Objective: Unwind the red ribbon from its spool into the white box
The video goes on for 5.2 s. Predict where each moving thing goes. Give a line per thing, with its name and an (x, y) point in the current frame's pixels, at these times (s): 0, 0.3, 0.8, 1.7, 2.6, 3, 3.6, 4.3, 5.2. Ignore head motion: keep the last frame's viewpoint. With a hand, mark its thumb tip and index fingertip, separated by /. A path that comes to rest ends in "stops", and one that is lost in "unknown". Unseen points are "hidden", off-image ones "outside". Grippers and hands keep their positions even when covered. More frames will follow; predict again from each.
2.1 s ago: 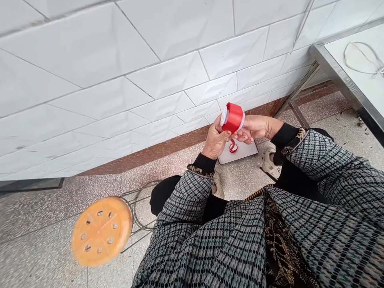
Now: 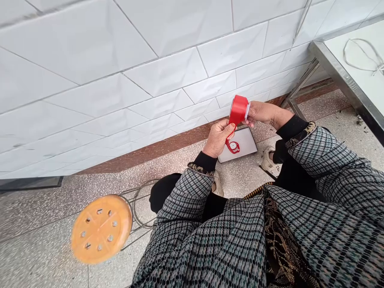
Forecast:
spool of red ribbon: (239, 108) (239, 109) (237, 114) (240, 102) (235, 115) (236, 111) (234, 119) (235, 113) (239, 107)
left hand: (237, 123)/(235, 130) (237, 124)/(234, 129) (237, 126)/(233, 115) (237, 122)/(235, 118) (235, 125)/(235, 117) (236, 125)/(234, 116) (234, 130)/(234, 112) (235, 126)/(234, 116) (231, 120)/(225, 129)
right hand: (227, 114)/(242, 118) (225, 115)/(239, 122) (225, 121)/(239, 128) (228, 105)/(239, 115) (239, 116)/(236, 119) (225, 115)/(239, 122) (223, 122)/(235, 133) (237, 118)/(237, 122) (240, 108)/(242, 115)

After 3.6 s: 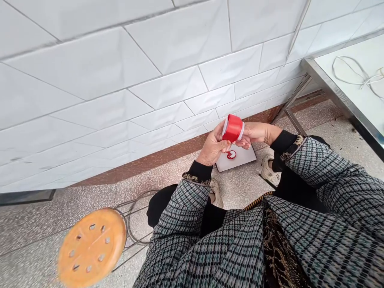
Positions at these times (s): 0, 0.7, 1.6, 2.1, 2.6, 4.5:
spool of red ribbon: (233, 129) (235, 123) (238, 117) (239, 115) (238, 120) (245, 121)
left hand: (234, 141)/(234, 123) (234, 136)/(233, 126) (230, 130)/(225, 138) (233, 127)/(232, 134) (234, 130)/(233, 137) (243, 130)/(240, 134)
right hand: (223, 132)/(234, 143) (236, 127)/(237, 132) (239, 118)/(241, 125) (239, 118)/(241, 125) (230, 122)/(237, 131) (241, 95)/(234, 112)

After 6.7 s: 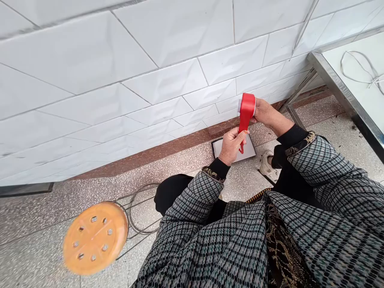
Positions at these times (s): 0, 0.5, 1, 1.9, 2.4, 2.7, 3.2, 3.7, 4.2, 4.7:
spool of red ribbon: (247, 106) (248, 121) (244, 123) (247, 112) (246, 114) (247, 111) (246, 112) (245, 112) (244, 117) (240, 116)
left hand: (249, 128)/(247, 134) (244, 134)/(244, 139) (247, 137)/(243, 114) (246, 128)/(243, 129) (248, 129)/(246, 134) (247, 127)/(247, 132) (247, 127)/(246, 133) (242, 125)/(236, 111) (246, 129)/(240, 110) (243, 128)/(243, 119)
right hand: (240, 110)/(242, 112) (244, 133)/(251, 129) (233, 133)/(241, 136) (252, 106)/(247, 102) (245, 113)/(243, 108) (244, 109)/(247, 108) (231, 114)/(242, 118) (238, 118)/(244, 116) (232, 125)/(240, 124) (232, 125)/(240, 126)

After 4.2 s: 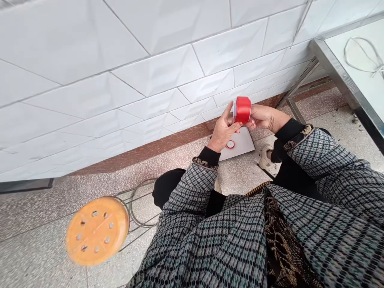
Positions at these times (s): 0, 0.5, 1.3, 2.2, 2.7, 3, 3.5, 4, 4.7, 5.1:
spool of red ribbon: (242, 110) (238, 109) (238, 112) (245, 98) (247, 96) (243, 102) (240, 109) (239, 111) (245, 97) (248, 95)
left hand: (245, 122)/(238, 102) (241, 120)/(241, 112) (240, 126)/(238, 116) (238, 114)/(239, 121) (238, 115)/(237, 123) (241, 117)/(239, 124) (241, 121)/(239, 109) (238, 123)/(237, 118) (236, 113)/(232, 120) (234, 111)/(231, 121)
right hand: (230, 117)/(238, 117) (229, 118)/(238, 119) (227, 123)/(236, 124) (249, 96)/(246, 92) (235, 98)/(246, 103) (235, 107)/(241, 109) (230, 119)/(234, 122) (227, 121)/(234, 127) (246, 95)/(247, 93) (249, 95)/(249, 95)

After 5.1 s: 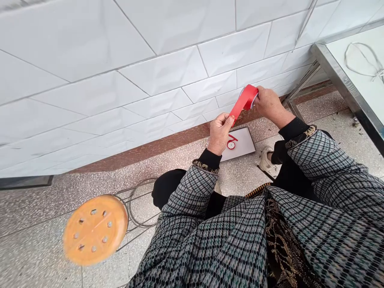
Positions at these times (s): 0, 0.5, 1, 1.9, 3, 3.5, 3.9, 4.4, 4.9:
spool of red ribbon: (250, 97) (249, 95) (242, 109) (232, 127) hidden hidden outside (236, 73) (238, 94)
left hand: (236, 112)/(233, 122) (241, 117)/(239, 124) (241, 119)/(232, 104) (227, 150)/(232, 123) unknown
right hand: (251, 97)/(251, 97) (238, 96)/(245, 103) (230, 112)/(241, 122) (211, 134)/(225, 143) unknown

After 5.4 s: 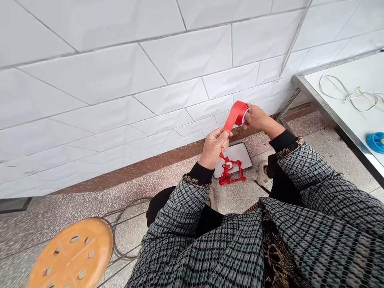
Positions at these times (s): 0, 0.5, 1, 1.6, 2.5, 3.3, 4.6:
spool of red ribbon: (240, 114) (236, 116) (237, 117) (231, 123) (239, 114) (236, 120) (235, 132)
left hand: (232, 128)/(230, 137) (236, 131)/(235, 139) (236, 133)/(234, 141) (233, 135)/(230, 127) (234, 130)/(233, 141) (236, 134)/(236, 148) (240, 145)/(233, 121)
right hand: (240, 114)/(239, 117) (226, 116)/(233, 124) (227, 116)/(235, 124) (222, 128)/(227, 132) (242, 115)/(239, 114) (231, 123)/(234, 130) (225, 138)/(236, 141)

